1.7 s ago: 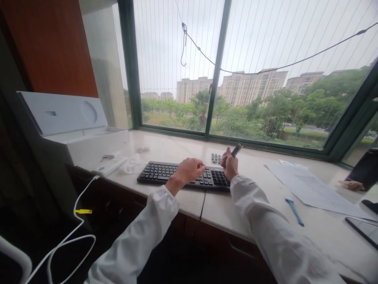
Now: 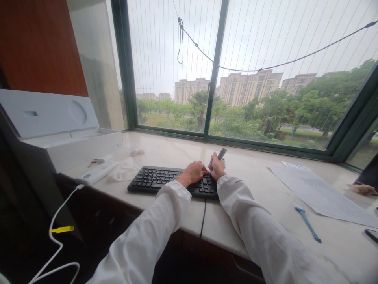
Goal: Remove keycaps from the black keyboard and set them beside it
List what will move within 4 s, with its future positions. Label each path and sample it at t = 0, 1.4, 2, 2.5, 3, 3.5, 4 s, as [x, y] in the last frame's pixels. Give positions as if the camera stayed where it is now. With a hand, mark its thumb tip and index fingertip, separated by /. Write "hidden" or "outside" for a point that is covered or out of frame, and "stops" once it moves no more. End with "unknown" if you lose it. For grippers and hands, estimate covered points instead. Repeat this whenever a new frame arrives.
black-handled prying tool: [221, 155] [219, 150] [227, 166] [224, 168] [228, 167] [224, 168] [223, 168]
left hand: [206, 173]/[207, 173] [203, 163]/[203, 163] [201, 166]/[202, 167] [204, 171]/[205, 170] [205, 158]/[206, 159] [207, 155]/[206, 156] [209, 156]/[208, 156]
right hand: [214, 151]/[214, 159] [212, 151]/[213, 160] [226, 169]/[228, 176] [223, 171]/[227, 176] [230, 173]/[233, 175] [230, 172]/[231, 173] [229, 173]/[229, 173]

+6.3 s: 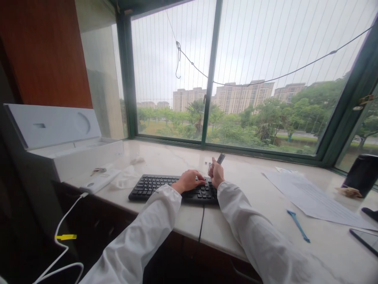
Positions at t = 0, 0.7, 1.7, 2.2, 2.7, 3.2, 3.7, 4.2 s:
black-handled prying tool: [220, 160] [218, 163] [206, 165] [212, 163] [218, 161] [220, 164] [212, 161] [207, 166]
left hand: [206, 183]/[205, 182] [205, 182]/[204, 181] [202, 182]/[201, 182] [202, 182]/[200, 182] [201, 174]/[199, 173] [204, 177]/[204, 175] [200, 168]/[200, 168] [200, 168]/[199, 168]
right hand: [213, 157]/[216, 167] [210, 160]/[213, 169] [197, 166]/[203, 174] unknown

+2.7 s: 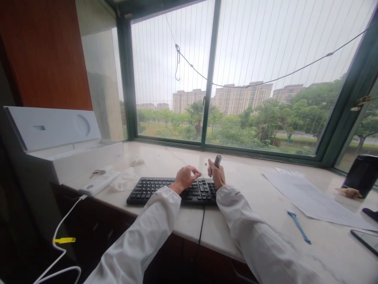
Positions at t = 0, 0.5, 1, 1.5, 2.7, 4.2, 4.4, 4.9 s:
black-handled prying tool: [217, 162] [219, 165] [212, 162] [207, 167] [222, 169] [223, 177] stops
left hand: [201, 175]/[199, 175] [204, 178]/[203, 177] [200, 169]/[200, 169] [200, 169]/[199, 169] [197, 172]/[197, 169] [206, 166]/[206, 164] stops
right hand: [210, 159]/[212, 171] [216, 157]/[212, 168] [206, 163]/[206, 168] [201, 169]/[204, 175] [222, 171]/[221, 173] [230, 177]/[229, 181] stops

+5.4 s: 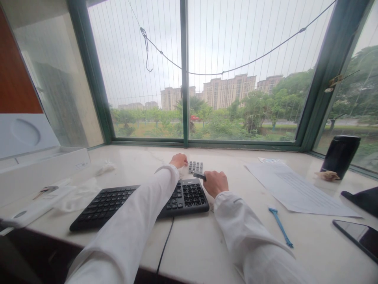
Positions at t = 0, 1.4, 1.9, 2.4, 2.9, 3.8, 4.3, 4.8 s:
black-handled prying tool: [200, 176] [200, 177] [200, 177] [200, 176] [202, 170] [194, 163] [193, 164] [188, 165]
left hand: [187, 165]/[186, 163] [186, 165]/[187, 163] [186, 165]/[186, 164] [185, 164]/[184, 162] [177, 165]/[177, 166] [178, 193]/[178, 189] stops
right hand: [206, 176]/[207, 180] [207, 176]/[206, 180] [206, 176]/[206, 180] [206, 176]/[207, 179] [204, 172]/[206, 174] [186, 160]/[187, 168] [185, 163]/[186, 170] [180, 163]/[181, 171]

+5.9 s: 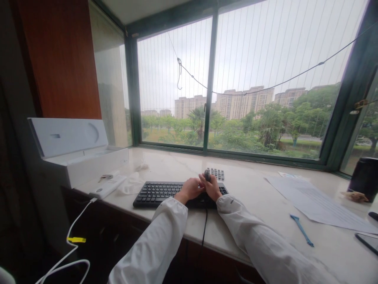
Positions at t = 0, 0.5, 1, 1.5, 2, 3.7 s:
black-handled prying tool: [207, 176] [204, 178] [206, 179] [207, 173] [205, 180] [200, 187]
right hand: [200, 175]/[204, 184] [197, 179]/[203, 186] [198, 179]/[203, 186] [200, 173]/[204, 181] [197, 181]/[205, 188] [199, 190]/[197, 191]

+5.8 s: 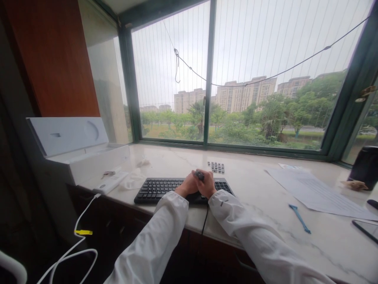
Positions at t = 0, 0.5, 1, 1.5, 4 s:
black-handled prying tool: [200, 175] [206, 171] [209, 168] [222, 160] hidden
black keycap: hidden [198, 173] [201, 173] [202, 174] [209, 164]
left hand: [204, 184]/[204, 184] [203, 173]/[202, 173] [204, 176]/[204, 172] [202, 175]/[203, 172] [208, 167]/[209, 166]
right hand: [194, 172]/[199, 181] [202, 174]/[207, 177] [204, 172]/[206, 176] [214, 161]/[212, 164] unknown

